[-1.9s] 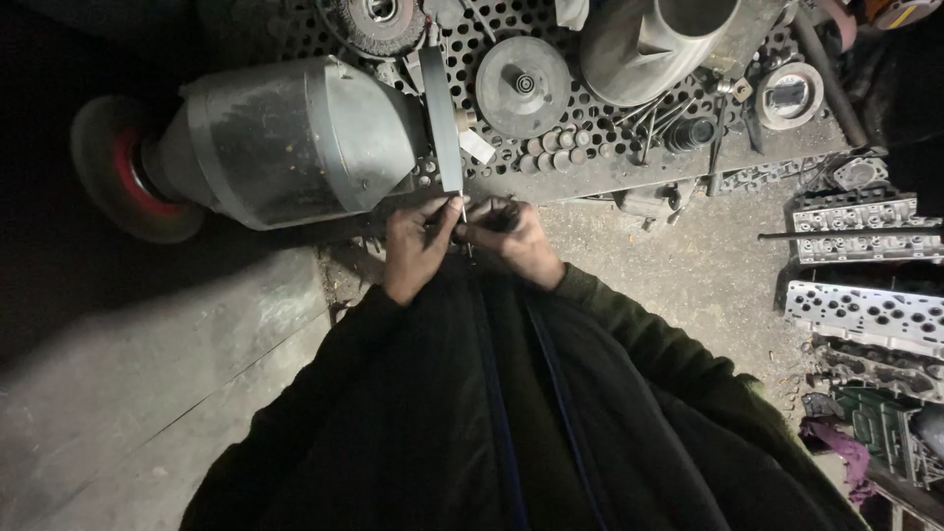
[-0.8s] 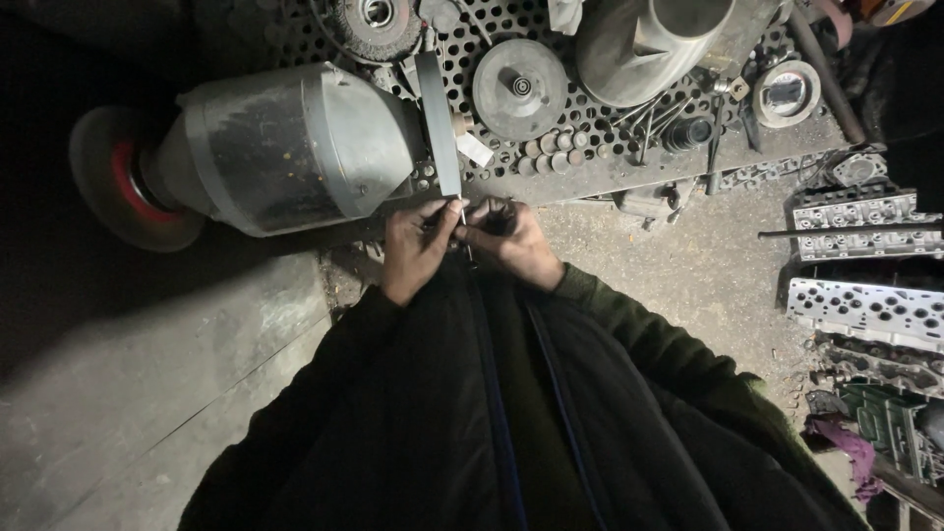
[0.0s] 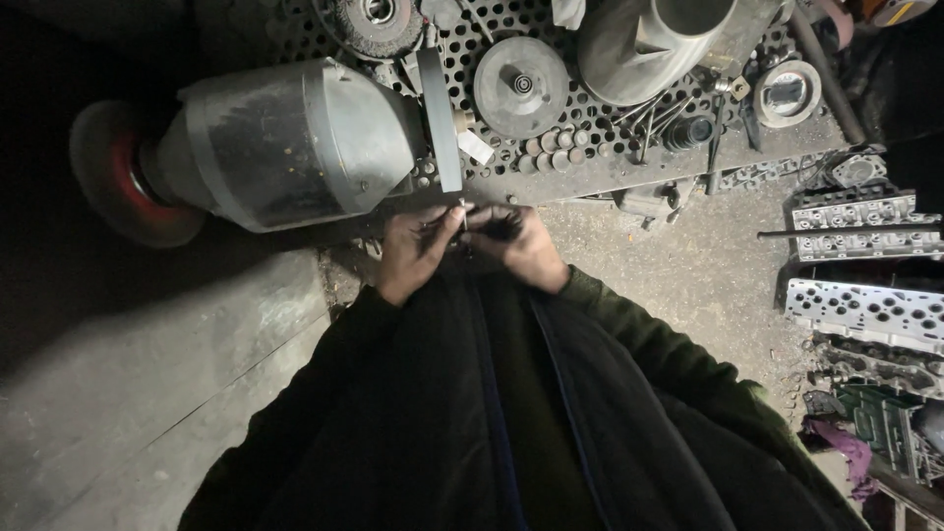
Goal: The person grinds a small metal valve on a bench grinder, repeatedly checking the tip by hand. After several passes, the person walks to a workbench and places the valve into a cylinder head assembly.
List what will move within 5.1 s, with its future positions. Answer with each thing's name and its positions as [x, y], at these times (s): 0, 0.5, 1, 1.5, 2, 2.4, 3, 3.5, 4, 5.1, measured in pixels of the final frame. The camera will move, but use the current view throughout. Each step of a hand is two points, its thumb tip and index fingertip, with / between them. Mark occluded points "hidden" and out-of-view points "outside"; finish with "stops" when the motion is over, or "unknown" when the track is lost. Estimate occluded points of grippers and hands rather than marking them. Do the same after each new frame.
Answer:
left hand: [457, 215]/[465, 215] [457, 207]/[464, 200] [455, 210]/[463, 204] [461, 214]/[467, 207] [461, 209]/[467, 199] [458, 209]/[462, 202] [475, 231]/[465, 236] [485, 248]/[480, 241] stops
right hand: [467, 242]/[463, 229] [465, 223]/[473, 213] [465, 223]/[461, 216] [471, 223]/[474, 215] [469, 219]/[469, 214] [465, 220]/[462, 216] [597, 165]/[594, 166] [614, 127]/[612, 128] [601, 149]/[609, 115] [589, 155]/[585, 149]

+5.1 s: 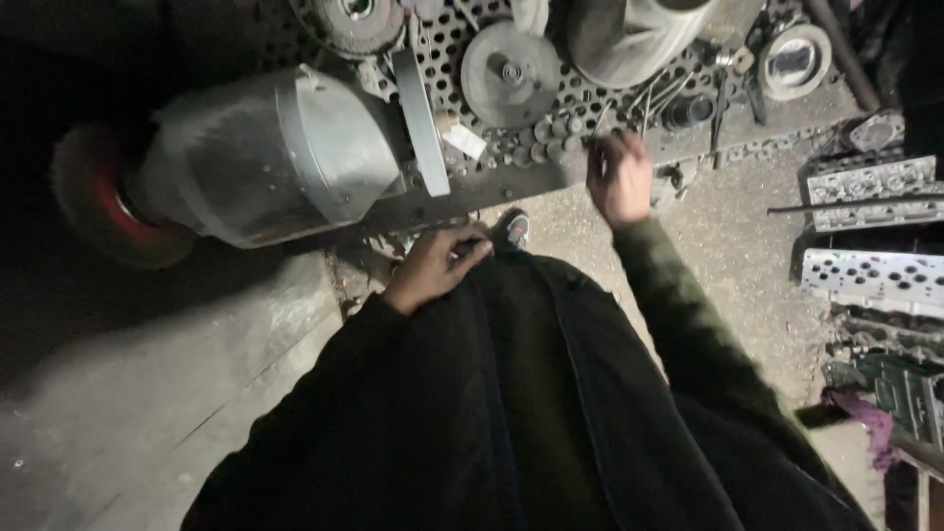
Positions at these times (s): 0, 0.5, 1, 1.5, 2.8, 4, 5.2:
small metal engine valve: [599, 124] [493, 277] [475, 268] [465, 246] [461, 236] stops
left hand: [487, 247]/[487, 243] [496, 259]/[499, 241] [469, 248]/[473, 238] [457, 223]/[467, 215] [454, 212]/[464, 206] stops
right hand: [597, 148]/[592, 143] [499, 316]/[493, 298] [485, 280]/[470, 273] [478, 249]/[462, 247] [486, 255]/[465, 231] [478, 251]/[470, 237] [473, 238]/[459, 229]

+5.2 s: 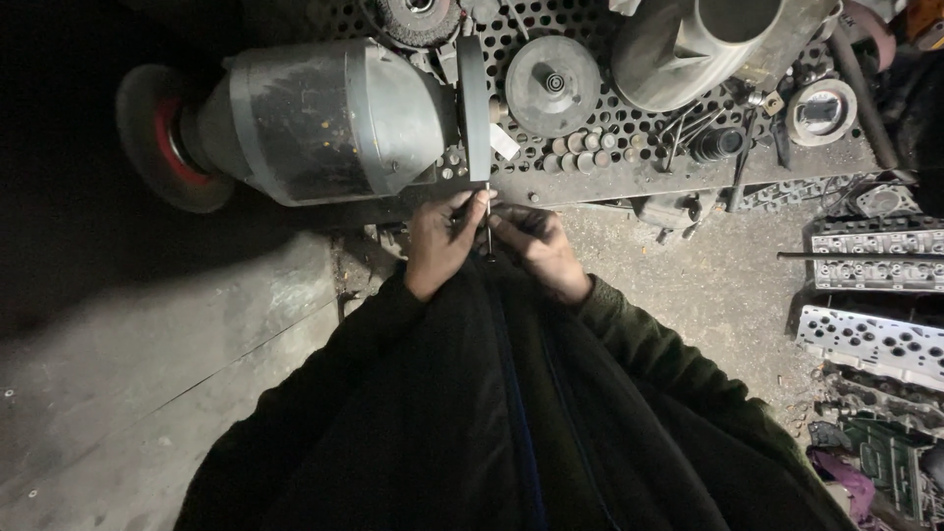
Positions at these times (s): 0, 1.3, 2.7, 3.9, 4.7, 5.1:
right hand: [500, 230]/[487, 220] [521, 244]/[497, 220] [501, 231]/[484, 217] [489, 219]/[493, 216] [483, 206]/[488, 199] [490, 209]/[494, 208]

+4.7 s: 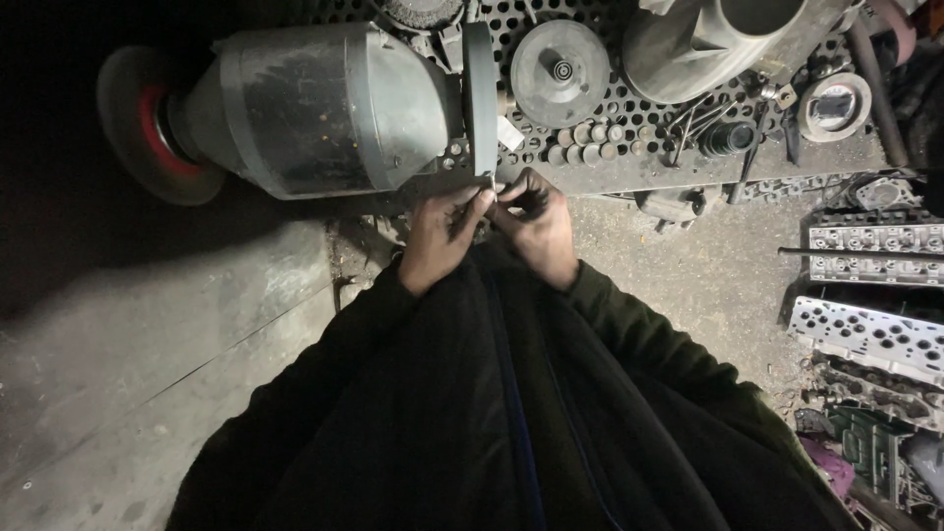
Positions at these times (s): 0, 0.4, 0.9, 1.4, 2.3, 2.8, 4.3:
small metal engine valve: [496, 199] [495, 199] [493, 198] [495, 198] [495, 198] [515, 220] [753, 267]
left hand: [488, 197]/[491, 189] [488, 195]/[492, 188] [482, 197]/[488, 192] [488, 198]/[493, 188] [486, 197]/[495, 186] [503, 220]/[512, 208] [747, 263]/[766, 245]
right hand: [489, 198]/[494, 191] [497, 200]/[500, 199] [500, 204]/[499, 197] [496, 199]/[501, 196] [498, 201]/[498, 195] [518, 231]/[520, 226] [746, 274]/[758, 262]

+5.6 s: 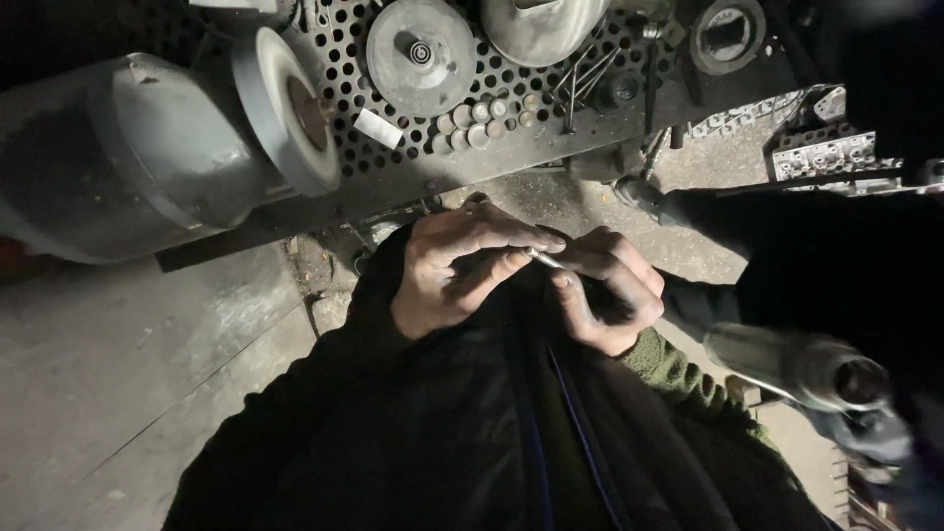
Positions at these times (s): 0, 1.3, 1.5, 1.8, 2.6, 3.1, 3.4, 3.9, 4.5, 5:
small metal engine valve: hidden hidden hidden [399, 291] [347, 250] [350, 235] [347, 235] [339, 239] [333, 243] [343, 238]
left hand: [529, 250]/[542, 239] [430, 284]/[418, 298] [417, 265]/[420, 278] [391, 258]/[409, 254] [329, 238]/[332, 231] [324, 217]/[338, 211] stops
right hand: [554, 269]/[565, 253] [546, 126]/[551, 114] [539, 168]/[526, 166] [426, 340]/[420, 323] [366, 258]/[357, 252] [376, 246]/[365, 232] [364, 245]/[354, 233] [366, 253]/[346, 237] [359, 265]/[341, 242] [347, 250]/[352, 241]

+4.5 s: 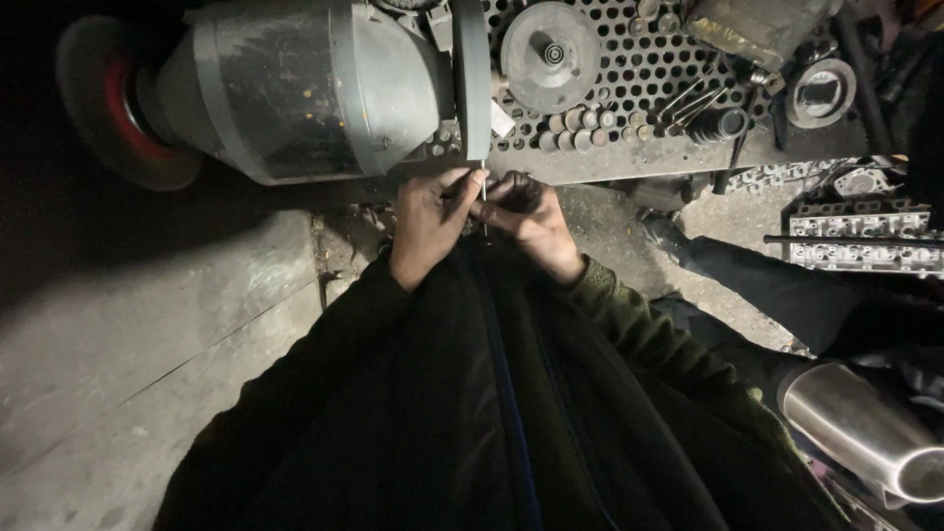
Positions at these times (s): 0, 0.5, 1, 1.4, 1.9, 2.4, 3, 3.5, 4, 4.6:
right hand: [519, 225]/[495, 203] [485, 213]/[486, 207] [495, 219]/[484, 201] [490, 212]/[480, 200] [490, 211]/[483, 201] [512, 223]/[491, 201] [484, 207]/[492, 205] [484, 206]/[480, 204] [487, 224]/[474, 213] [528, 234]/[498, 201]

